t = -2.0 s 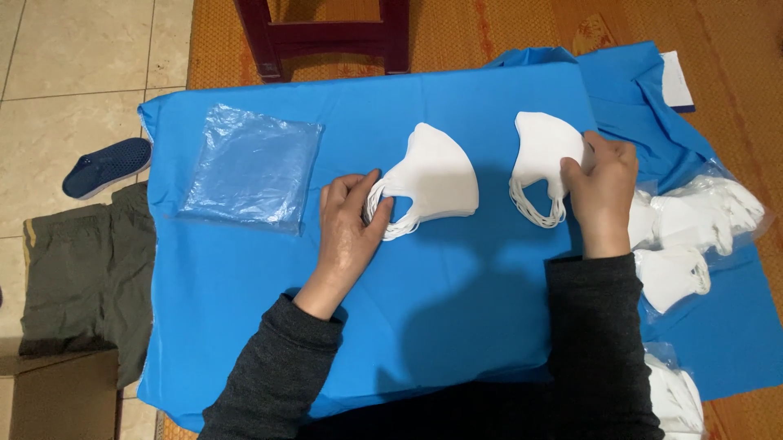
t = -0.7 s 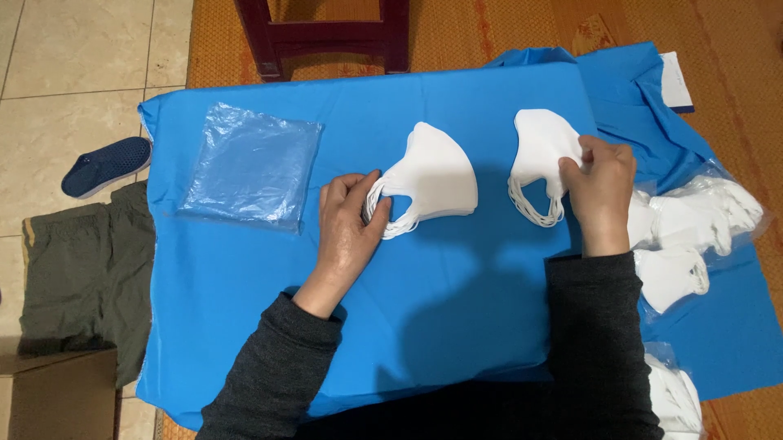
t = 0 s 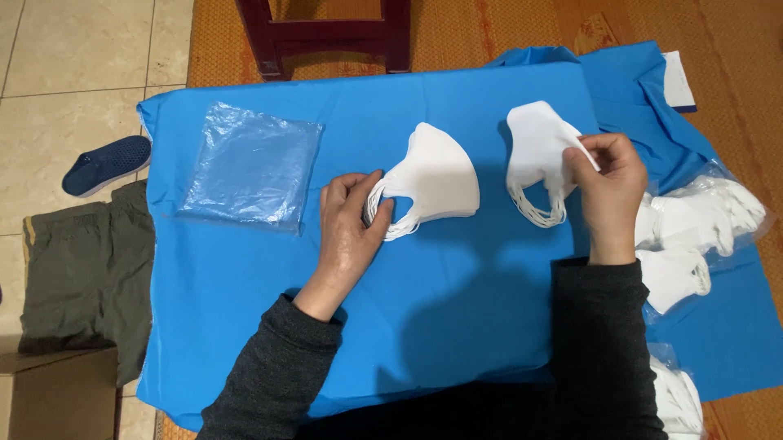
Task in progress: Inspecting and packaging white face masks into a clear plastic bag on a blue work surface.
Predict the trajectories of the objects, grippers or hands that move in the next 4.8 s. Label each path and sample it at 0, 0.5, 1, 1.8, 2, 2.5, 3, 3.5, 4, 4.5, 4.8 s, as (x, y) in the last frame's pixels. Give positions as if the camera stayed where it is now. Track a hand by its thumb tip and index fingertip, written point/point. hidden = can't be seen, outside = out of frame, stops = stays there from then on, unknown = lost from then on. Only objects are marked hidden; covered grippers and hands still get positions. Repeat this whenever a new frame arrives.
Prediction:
white face mask: (543, 143) (484, 186) (450, 157) (434, 168) stops
left hand: (388, 203)/(379, 175) (426, 242)/(403, 165) (394, 214)/(375, 159) (379, 200)/(380, 168) (379, 202)/(380, 169) (389, 201)/(378, 170) stops
right hand: (567, 151)/(581, 148) (511, 186)/(529, 165) (494, 177)/(487, 167) (473, 186)/(462, 173) (472, 188)/(460, 175) (553, 154)/(551, 138) (568, 166)/(585, 143) (570, 163)/(583, 148) (569, 164)/(588, 139) (571, 163)/(580, 156) (572, 164)/(580, 135)

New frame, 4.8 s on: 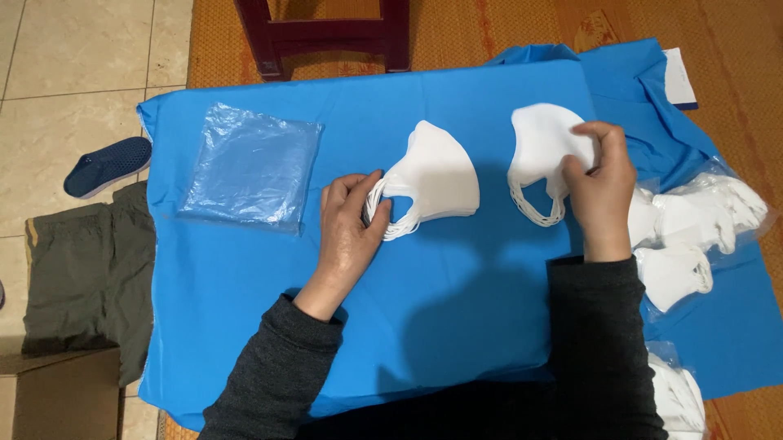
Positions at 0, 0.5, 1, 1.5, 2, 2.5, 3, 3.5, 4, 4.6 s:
white face mask: (549, 142) (535, 148) (466, 159) (441, 158) (435, 168) stops
left hand: (385, 204)/(378, 175) (389, 200)/(379, 168) (419, 231)/(405, 172) (378, 194)/(369, 157) (379, 202)/(376, 169) stops
right hand: (573, 162)/(581, 133) (578, 157)/(572, 138) (515, 180)/(511, 160) (483, 176)/(467, 157) (469, 187)/(458, 171) (472, 184)/(464, 170) (566, 164)/(597, 131) (560, 169)/(587, 136) (558, 171)/(578, 145) (565, 168)/(589, 136)

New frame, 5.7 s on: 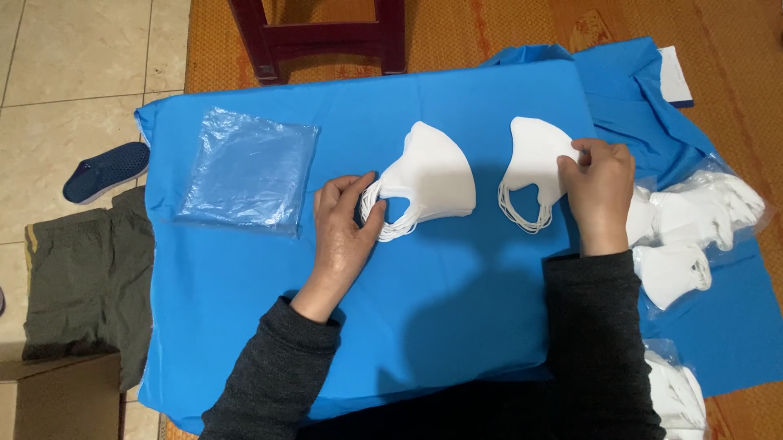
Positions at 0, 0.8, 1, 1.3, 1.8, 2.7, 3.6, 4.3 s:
white face mask: (541, 155) (541, 153) (540, 154) (542, 154) (530, 161) (434, 168) stops
right hand: (566, 160)/(577, 149) (568, 163)/(580, 144) (566, 162)/(579, 139) (567, 161)/(585, 133) (569, 152)/(570, 145) (473, 173)/(466, 145) (555, 165)/(578, 137) (565, 161)/(573, 154)

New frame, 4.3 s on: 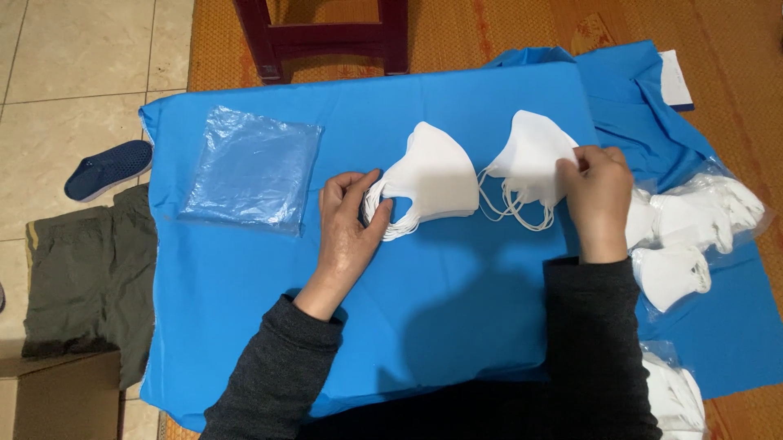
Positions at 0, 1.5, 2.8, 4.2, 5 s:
white face mask: (538, 153) (443, 157) (434, 171) stops
left hand: (387, 201)/(377, 172) (378, 204)/(364, 161) (386, 206)/(374, 171) stops
right hand: (567, 162)/(575, 155) (484, 167)/(485, 139) (472, 175)/(462, 156) (564, 166)/(589, 134) (557, 167)/(573, 148)

